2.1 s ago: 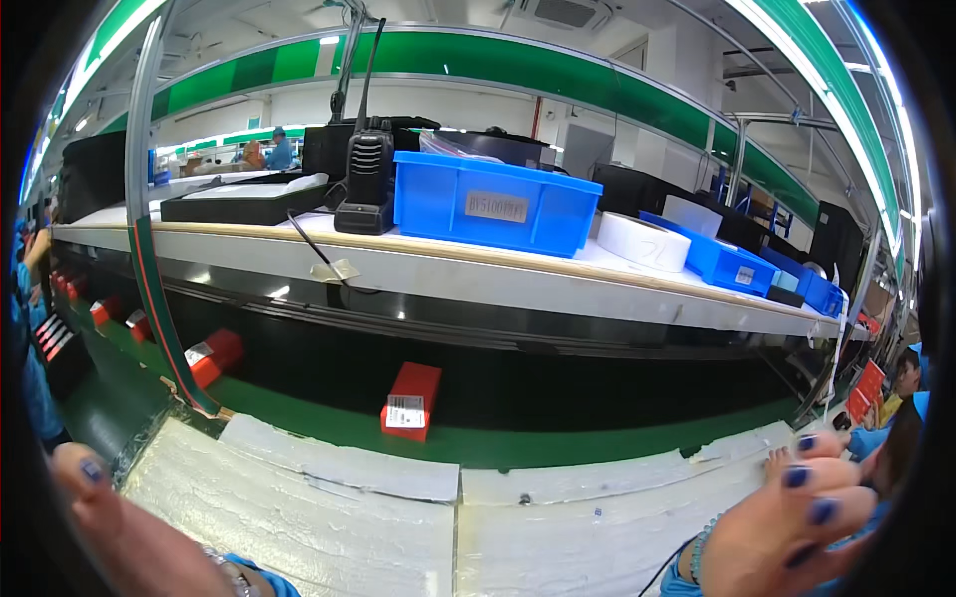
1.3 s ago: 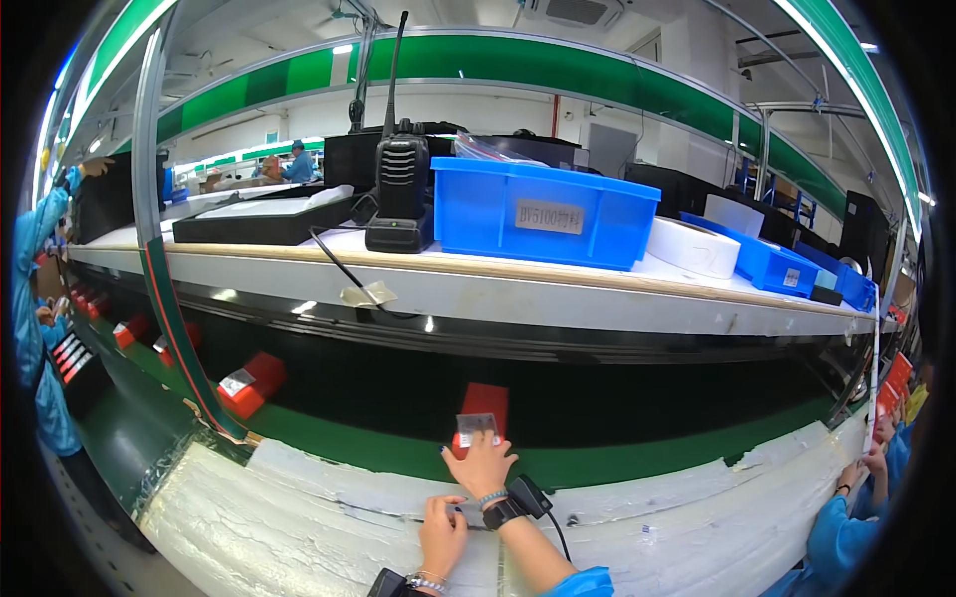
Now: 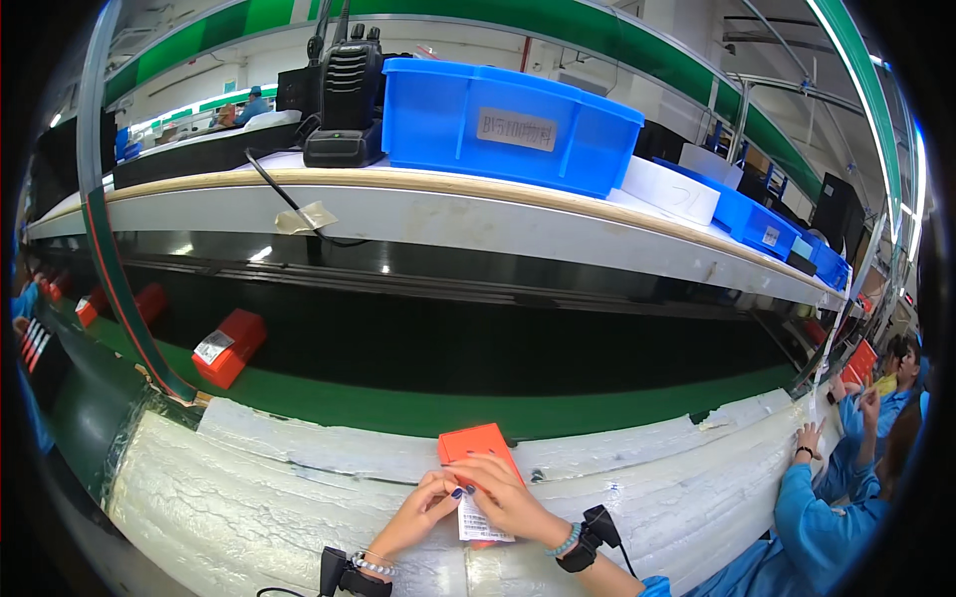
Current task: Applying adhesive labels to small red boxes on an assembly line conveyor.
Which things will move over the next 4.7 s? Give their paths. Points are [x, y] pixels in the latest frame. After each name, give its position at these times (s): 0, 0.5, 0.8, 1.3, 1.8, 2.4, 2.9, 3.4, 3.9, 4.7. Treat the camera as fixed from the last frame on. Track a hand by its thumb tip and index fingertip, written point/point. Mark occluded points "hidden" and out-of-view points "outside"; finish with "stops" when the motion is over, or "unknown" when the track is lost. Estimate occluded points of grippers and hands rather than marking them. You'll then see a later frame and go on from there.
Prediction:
small red box: [482, 478] [482, 478] [482, 478] [482, 478] [482, 478] [482, 478] [484, 482] [550, 484] [788, 466] [788, 466]
small red box: [229, 348] [229, 348] [229, 348] [229, 348] [229, 348] [229, 348] [229, 348] [229, 348] [229, 348] [448, 450]
white barcode label: [482, 516] [457, 477] [508, 494] [503, 511] [502, 511] [499, 512] [496, 512] hidden hidden hidden
white barcode label: [212, 346] [212, 346] [212, 346] [212, 346] [212, 346] [212, 346] [212, 346] [212, 346] [212, 346] [450, 456]
white label backing paper: hidden [416, 480] [433, 538] [451, 558] [454, 561] [455, 560] [432, 493] [395, 478] [382, 483] [391, 491]
left hand: [459, 498]/[462, 495] [393, 468]/[412, 461] [446, 504]/[450, 512] [476, 537]/[465, 538] [476, 540]/[463, 541] [475, 539]/[466, 541] [423, 480]/[429, 480] [376, 479]/[384, 464] [357, 471]/[369, 464] [371, 465]/[378, 462]
right hand: [477, 492]/[449, 474] [492, 486]/[476, 467] [511, 483]/[490, 446] [493, 495]/[473, 465] [492, 497]/[473, 468] [493, 499]/[472, 475] [500, 471]/[493, 444] [530, 496]/[524, 482] [426, 431]/[425, 401] [448, 496]/[472, 450]

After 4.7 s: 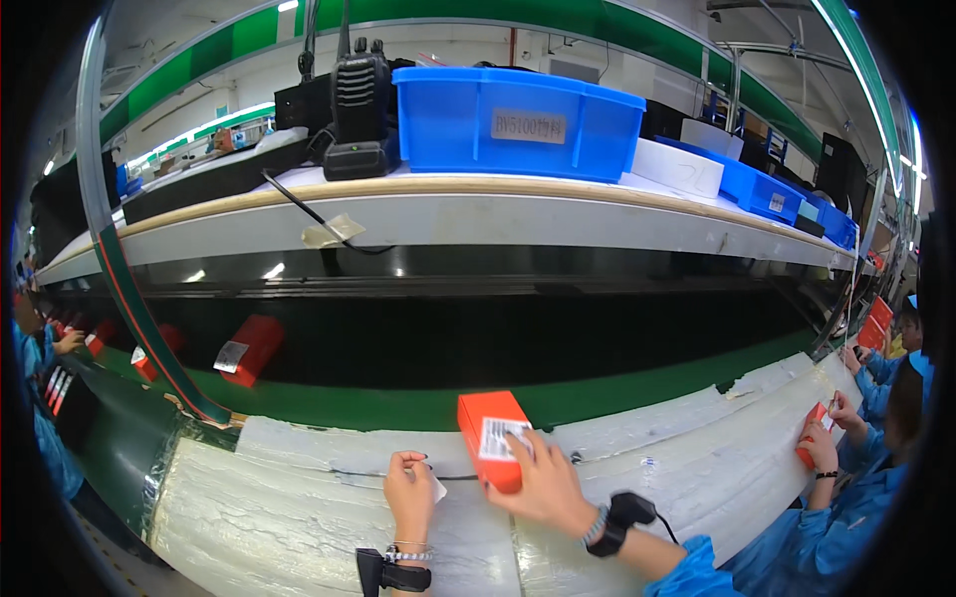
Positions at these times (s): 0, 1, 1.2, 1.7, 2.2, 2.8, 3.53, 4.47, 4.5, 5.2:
small red box: [494, 437] [533, 463] stops
white barcode label: [503, 439] [552, 471] [538, 478] [475, 471] [514, 463] [572, 450] [553, 449] [550, 483] stops
white label backing paper: [435, 488] [491, 519] [485, 519] [441, 514] [470, 502] [469, 531] [480, 536] [470, 552] stops
left hand: [413, 464]/[420, 460] [498, 475]/[504, 481] [487, 480]/[497, 466] [434, 461]/[443, 465] [458, 463]/[463, 472] [491, 481]/[494, 489] [495, 477]/[501, 480] [520, 521]/[512, 524] [521, 521]/[512, 524] [524, 518]/[519, 523]
right hand: [492, 486]/[512, 438] [531, 470]/[508, 448] [513, 481]/[487, 462] [530, 472]/[514, 442] [513, 483]/[510, 472] [557, 465]/[542, 425] [546, 461]/[546, 428] [554, 477]/[546, 451] stops

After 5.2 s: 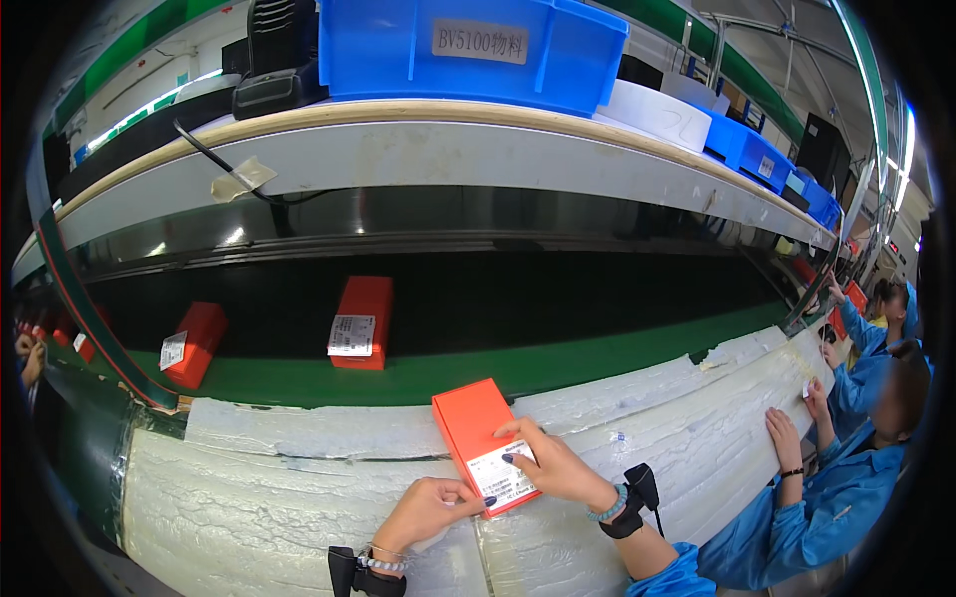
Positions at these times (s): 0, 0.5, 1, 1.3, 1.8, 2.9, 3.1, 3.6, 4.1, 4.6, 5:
small red box: [487, 446] [486, 459] [822, 411] [822, 411] [822, 411] [822, 411] [822, 411] [822, 411] [822, 411] [822, 411] hidden
small red box: [360, 321] [360, 321] [360, 321] [416, 321] [456, 354] [518, 457] stops
white barcode label: [503, 475] [502, 483] [719, 419] hidden hidden hidden hidden hidden hidden hidden hidden
white barcode label: [351, 336] [351, 336] [351, 336] [410, 338] [459, 365] [547, 500] [537, 506] [559, 452] [557, 483] stops
white label backing paper: [430, 540] [416, 505] [441, 500] [435, 496] [435, 490] [461, 536] [458, 532] [436, 491] [462, 544] stops
left hand: [482, 504]/[479, 509] [420, 447]/[429, 464] [429, 444]/[447, 466] [421, 445]/[441, 463] [419, 442]/[434, 455] [484, 472]/[487, 471] [482, 476]/[488, 472] [413, 448]/[430, 457] [507, 513]/[500, 514] stops
right hand: [514, 459]/[500, 434] [458, 458]/[450, 432] [593, 396]/[585, 378] [414, 371]/[431, 337] [451, 391]/[478, 351] [514, 468]/[490, 448] [502, 476]/[476, 460] [546, 457]/[546, 444] [528, 470]/[511, 427] [528, 473]/[510, 436] [527, 471]/[507, 438]

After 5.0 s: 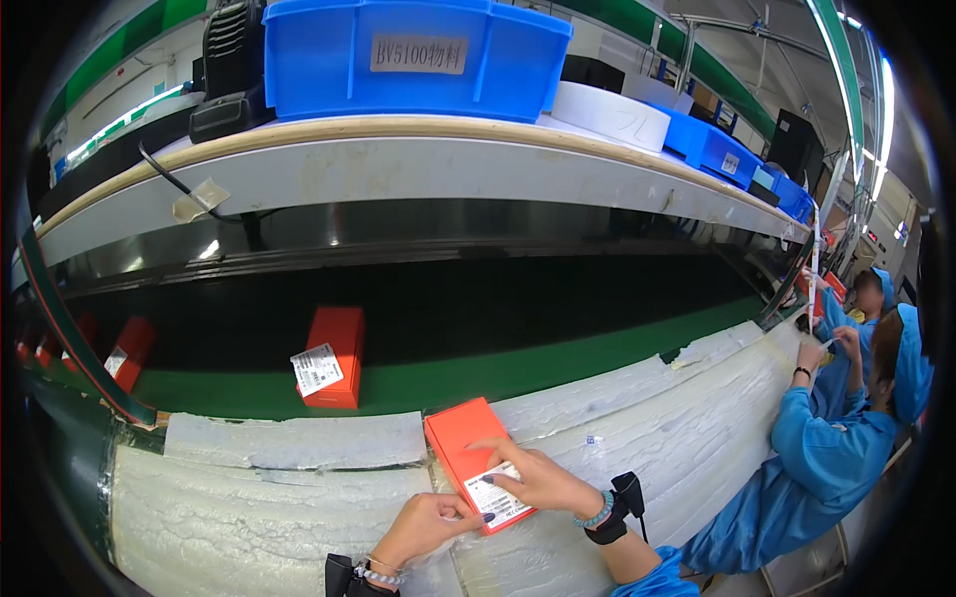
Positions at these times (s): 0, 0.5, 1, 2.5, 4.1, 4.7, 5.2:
small red box: [481, 464] [489, 476] [617, 432] [805, 362] [805, 362] [805, 362] hidden
small red box: [332, 357] [332, 357] [332, 357] [486, 468] stops
white barcode label: [499, 494] [500, 501] [640, 447] hidden hidden hidden hidden
white barcode label: [315, 369] [315, 369] [315, 369] [499, 529] [494, 506] [489, 508] [506, 509]
white label backing paper: [436, 552] [380, 514] [389, 505] [426, 535] [429, 557] [431, 556] [411, 506]
left hand: [479, 522]/[470, 524] [358, 454]/[374, 479] [373, 454]/[372, 475] [445, 490]/[445, 489] [475, 525]/[468, 527] [477, 523]/[468, 529] [392, 452]/[397, 474]
right hand: [495, 480]/[472, 448] [462, 439]/[458, 407] [580, 447]/[573, 433] [496, 537]/[478, 494] [493, 483]/[465, 448] [494, 485]/[466, 456] [489, 416]/[484, 386]

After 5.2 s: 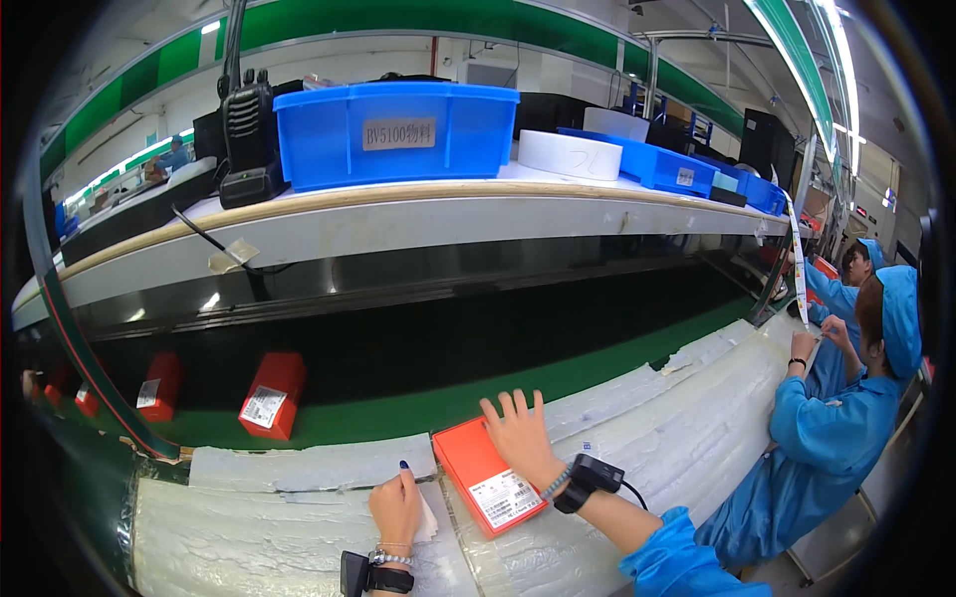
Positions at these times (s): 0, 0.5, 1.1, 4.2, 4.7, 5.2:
small red box: [490, 473] [508, 476] [690, 402] hidden hidden hidden
right hand: [490, 431]/[483, 404] [488, 489]/[480, 472] [586, 424]/[575, 412] unknown

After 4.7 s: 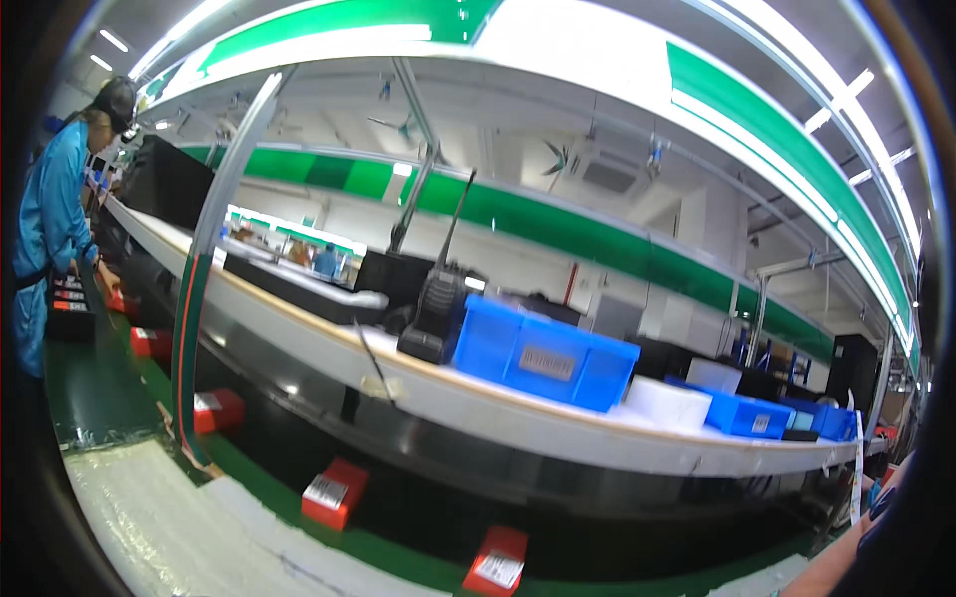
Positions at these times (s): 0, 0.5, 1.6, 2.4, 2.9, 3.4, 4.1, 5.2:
small red box: [497, 561] [497, 561] outside outside outside outside outside outside
white barcode label: [500, 569] [500, 569] outside outside outside outside outside hidden

